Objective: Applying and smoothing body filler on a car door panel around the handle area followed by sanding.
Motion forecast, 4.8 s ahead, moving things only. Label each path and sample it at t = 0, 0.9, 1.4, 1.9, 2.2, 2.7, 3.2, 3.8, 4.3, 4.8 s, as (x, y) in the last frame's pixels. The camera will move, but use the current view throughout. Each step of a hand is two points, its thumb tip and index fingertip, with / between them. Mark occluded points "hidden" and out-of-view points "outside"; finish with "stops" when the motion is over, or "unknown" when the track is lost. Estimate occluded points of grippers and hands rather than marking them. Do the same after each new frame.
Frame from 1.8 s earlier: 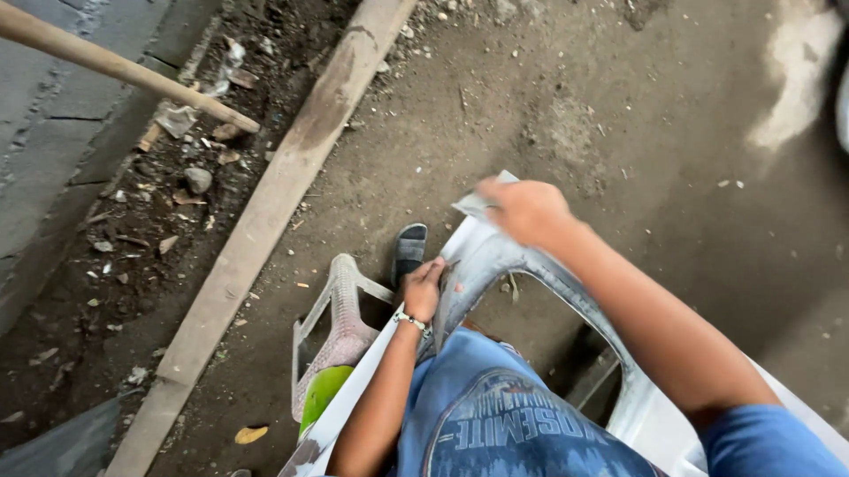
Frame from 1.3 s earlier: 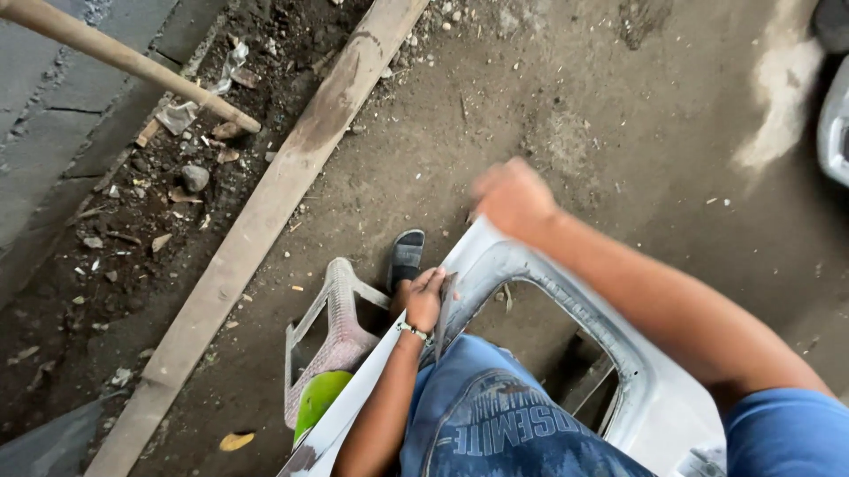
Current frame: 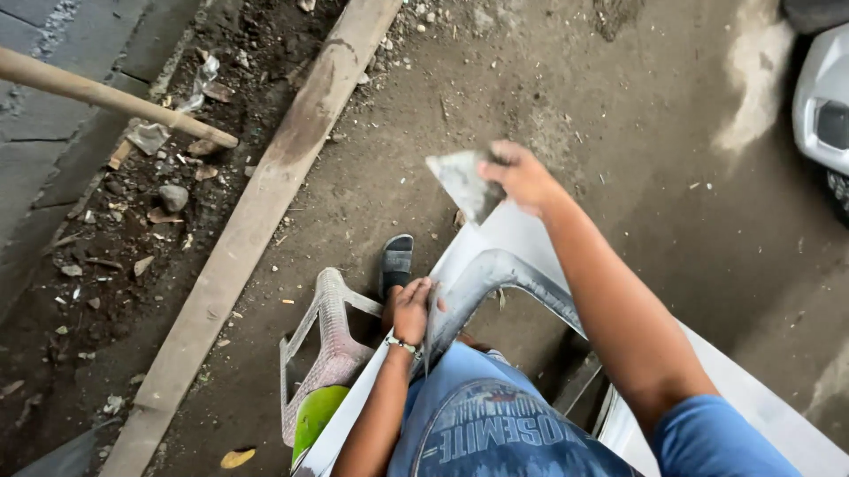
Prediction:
wide filler-stained metal scraper: (464, 183) (436, 249) (433, 250) (400, 242) (501, 246) (564, 246) (580, 220) (569, 223) (576, 224) (503, 226)
thin metal scraper blade: (430, 329) (434, 323) (428, 320) (400, 319) (475, 305) (528, 299) (515, 296) (504, 289) (494, 291) (469, 297)
left hand: (427, 281)/(442, 287) (427, 283)/(432, 286) (419, 277)/(426, 280) (387, 280)/(395, 272) (480, 261)/(483, 265) (536, 263)/(534, 269) (519, 257)/(520, 257) (505, 251)/(508, 251) (496, 250)/(500, 251) (463, 259)/(459, 252)
right hand: (485, 177)/(487, 162) (459, 247)/(458, 244) (490, 200)/(499, 184) (472, 236)/(480, 192) (608, 258)/(636, 227) (597, 255)/(602, 232) (591, 219)/(601, 212) (578, 220)/(586, 214) (586, 221)/(596, 213) (520, 223)/(523, 210)

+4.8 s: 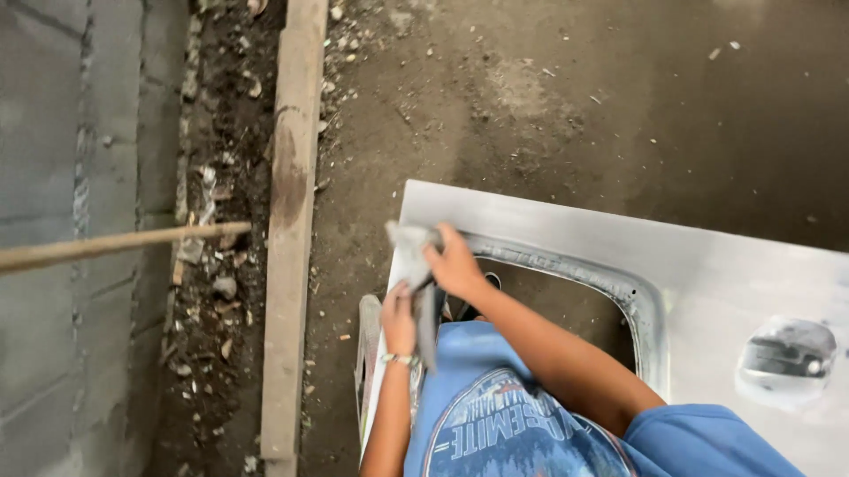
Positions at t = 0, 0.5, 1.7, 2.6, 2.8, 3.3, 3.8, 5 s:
wide filler-stained metal scraper: (414, 252) (423, 286) (644, 236) (746, 255) (748, 254) (805, 294) (812, 389) outside
thin metal scraper blade: (427, 325) (421, 359) (599, 291) (695, 279) (700, 273) (748, 302) (758, 381) (798, 350)
left hand: (405, 292)/(406, 284) (413, 314)/(418, 322) (618, 259)/(613, 266) (721, 255)/(715, 264) (725, 253)/(718, 261) (785, 285)/(775, 292) (792, 372)/(783, 375) (832, 332)/(817, 338)
right hand: (428, 244)/(432, 228) (578, 255)/(614, 229) (702, 232)/(748, 218) (731, 281)/(771, 251) outside outside (818, 445)/(833, 473) outside

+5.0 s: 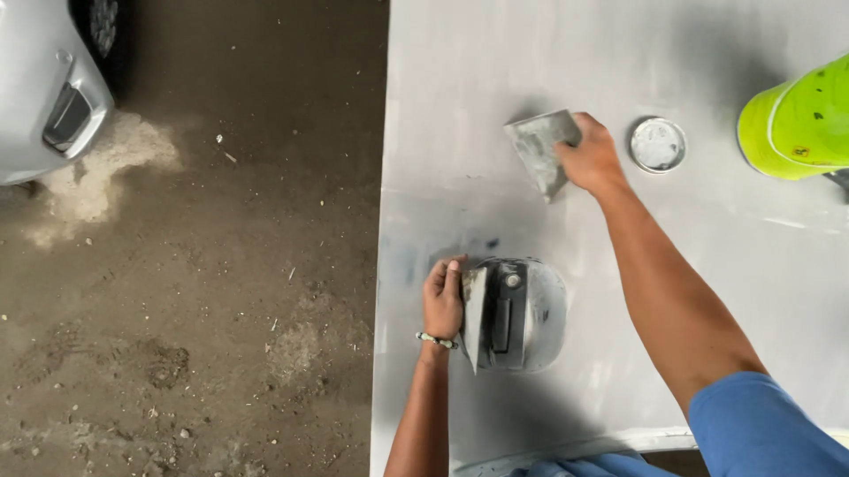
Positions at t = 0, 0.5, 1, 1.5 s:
wide filler-stained metal scraper: (544, 148) (488, 172) (438, 219) (445, 140)
thin metal scraper blade: (474, 315) (467, 323) (442, 330) (445, 333)
left hand: (454, 264)/(467, 261) (443, 272)/(458, 269) (411, 279)/(429, 277) (413, 281)/(429, 279)
right hand: (548, 147)/(552, 124) (497, 182)/(497, 141) (462, 195)/(469, 157) (457, 138)/(477, 102)

